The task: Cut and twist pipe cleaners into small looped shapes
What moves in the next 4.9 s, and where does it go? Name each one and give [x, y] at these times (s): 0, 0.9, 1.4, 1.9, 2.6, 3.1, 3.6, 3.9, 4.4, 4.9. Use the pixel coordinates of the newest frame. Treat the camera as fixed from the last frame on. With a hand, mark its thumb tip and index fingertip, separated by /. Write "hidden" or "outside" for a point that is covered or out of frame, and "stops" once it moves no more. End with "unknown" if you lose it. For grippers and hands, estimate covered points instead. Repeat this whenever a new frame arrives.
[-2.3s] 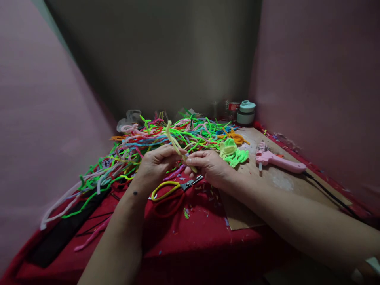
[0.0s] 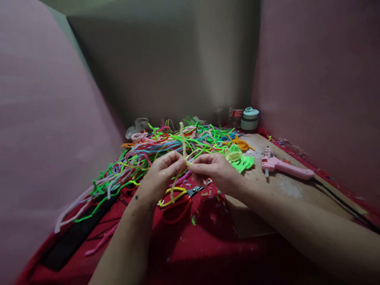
pale yellow pipe cleaner: [186, 161] [191, 168] [191, 167] [191, 166] [192, 168] [192, 171] [193, 165] [199, 155] [199, 157] [197, 167]
left hand: [187, 162]/[186, 167] [190, 166]/[186, 175] [191, 163]/[189, 172] [190, 161]/[188, 165] [192, 161]/[190, 170] [193, 163]/[190, 172] [195, 160]/[192, 162] [201, 166]/[200, 168] [200, 167]/[198, 172] [199, 172]/[197, 175]
right hand: [190, 167]/[193, 174] [194, 164]/[191, 169] [191, 170]/[197, 177] [190, 173]/[194, 182] [192, 175]/[193, 183] [194, 181]/[192, 185] [191, 171]/[193, 175] [195, 160]/[196, 160] stops

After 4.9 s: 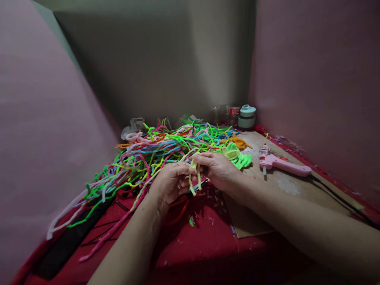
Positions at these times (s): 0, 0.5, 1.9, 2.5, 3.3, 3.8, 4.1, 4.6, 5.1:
pale yellow pipe cleaner: [194, 167] [201, 155] [199, 158] [200, 157] [200, 157] [200, 158] [200, 157] [198, 157] [196, 157]
left hand: [196, 172]/[194, 175] [196, 171]/[200, 162] [191, 166]/[192, 162] [193, 167]/[194, 161] [193, 169]/[196, 159] [192, 168]/[196, 158] [194, 169]/[199, 160] [196, 167]/[189, 153] [193, 166]/[190, 168]
right hand: [192, 158]/[194, 162] [201, 148]/[201, 149] [194, 157]/[194, 159] [194, 157]/[197, 160] [198, 163]/[193, 160] [199, 164]/[194, 161] [199, 165]/[194, 162] [194, 160]/[196, 161] [192, 161]/[199, 165]

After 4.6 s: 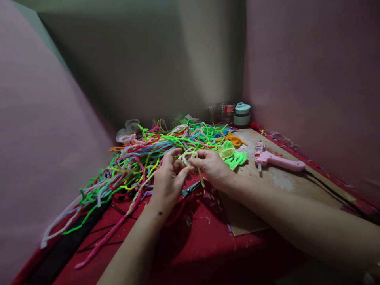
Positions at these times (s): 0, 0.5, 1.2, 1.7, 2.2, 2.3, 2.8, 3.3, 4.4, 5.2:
pale yellow pipe cleaner: [192, 157] [190, 157] [190, 157] [191, 160] [190, 161] [189, 161] [187, 164] [185, 157] [182, 156] [185, 154]
left hand: [190, 167]/[183, 153] [187, 167]/[185, 169] [188, 169]/[189, 162] [185, 177]/[190, 161] [185, 188]/[192, 180] [184, 190]/[188, 185] [183, 195]/[184, 195] [185, 162]/[185, 170] [180, 159]/[180, 166] [187, 164]/[183, 166]
right hand: [188, 161]/[190, 162] [186, 162]/[193, 165] [189, 160]/[190, 160] [189, 164]/[189, 162] [188, 161]/[191, 161] [187, 162]/[191, 163] [185, 162]/[188, 162] [181, 161]/[186, 165] [185, 169]/[190, 173] [190, 157]/[193, 161]

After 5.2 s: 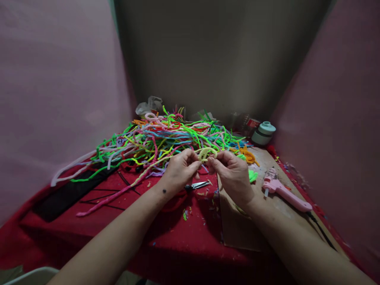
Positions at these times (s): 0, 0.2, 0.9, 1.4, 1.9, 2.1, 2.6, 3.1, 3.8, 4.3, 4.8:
pale yellow pipe cleaner: [205, 154] [205, 154] [207, 157] [209, 161] [208, 162] [208, 163] [208, 165] [208, 162] [202, 164] [200, 169] [199, 168]
left hand: [203, 163]/[199, 164] [204, 164]/[199, 163] [205, 166]/[208, 166] [201, 169]/[201, 170] [206, 167]/[205, 167] [207, 171]/[202, 178] [208, 175]/[201, 180] [208, 172]/[203, 179] [200, 158]/[202, 155] [203, 160]/[201, 162] [200, 161]/[198, 165]
right hand: [210, 159]/[211, 163] [209, 162]/[210, 166] [215, 151]/[210, 155] [214, 154]/[214, 158] [211, 157]/[213, 160] [210, 158]/[216, 162] [211, 159]/[215, 161] [212, 155]/[213, 160] [201, 169]/[206, 176] [201, 172]/[206, 179] [197, 173]/[203, 184]

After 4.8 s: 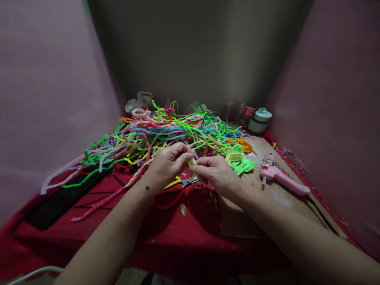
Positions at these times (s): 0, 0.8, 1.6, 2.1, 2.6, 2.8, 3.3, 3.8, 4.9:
pale yellow pipe cleaner: [192, 162] [193, 159] [194, 160] [194, 160] [194, 159] [195, 159] [192, 157] [191, 162] [200, 153]
left hand: [193, 154]/[191, 159] [193, 157]/[193, 157] [195, 158]/[195, 158] [196, 159]/[197, 158] [197, 158]/[197, 157] [198, 159]/[195, 158] [196, 155]/[190, 158] [195, 153]/[191, 162] [199, 168]/[194, 172]
right hand: [190, 167]/[198, 178] [195, 160]/[196, 167] [196, 163]/[198, 164] [195, 165]/[197, 165] [196, 163]/[196, 163] [195, 164]/[199, 162] [191, 164]/[191, 168] [189, 168]/[195, 174] [195, 156]/[202, 166]

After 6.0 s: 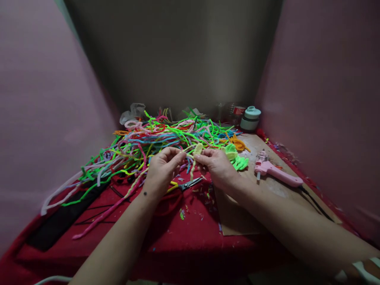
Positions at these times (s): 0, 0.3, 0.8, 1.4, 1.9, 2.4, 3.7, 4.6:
pale yellow pipe cleaner: [197, 152] [199, 152] [195, 153] [189, 163] [189, 168] [189, 163] [187, 169] [199, 155]
left hand: [189, 156]/[186, 161] [201, 167]/[194, 173] [194, 161]/[191, 161] [191, 165]/[190, 166] [190, 165]/[189, 169] [187, 158]/[185, 165] [190, 161]/[186, 166] [184, 157]/[180, 165]
right hand: [192, 156]/[199, 164] [195, 157]/[196, 162] [192, 157]/[198, 164] [189, 172]/[193, 177] [189, 177]/[194, 181] [189, 171]/[191, 172] [183, 174]/[193, 179] [194, 158]/[201, 166]

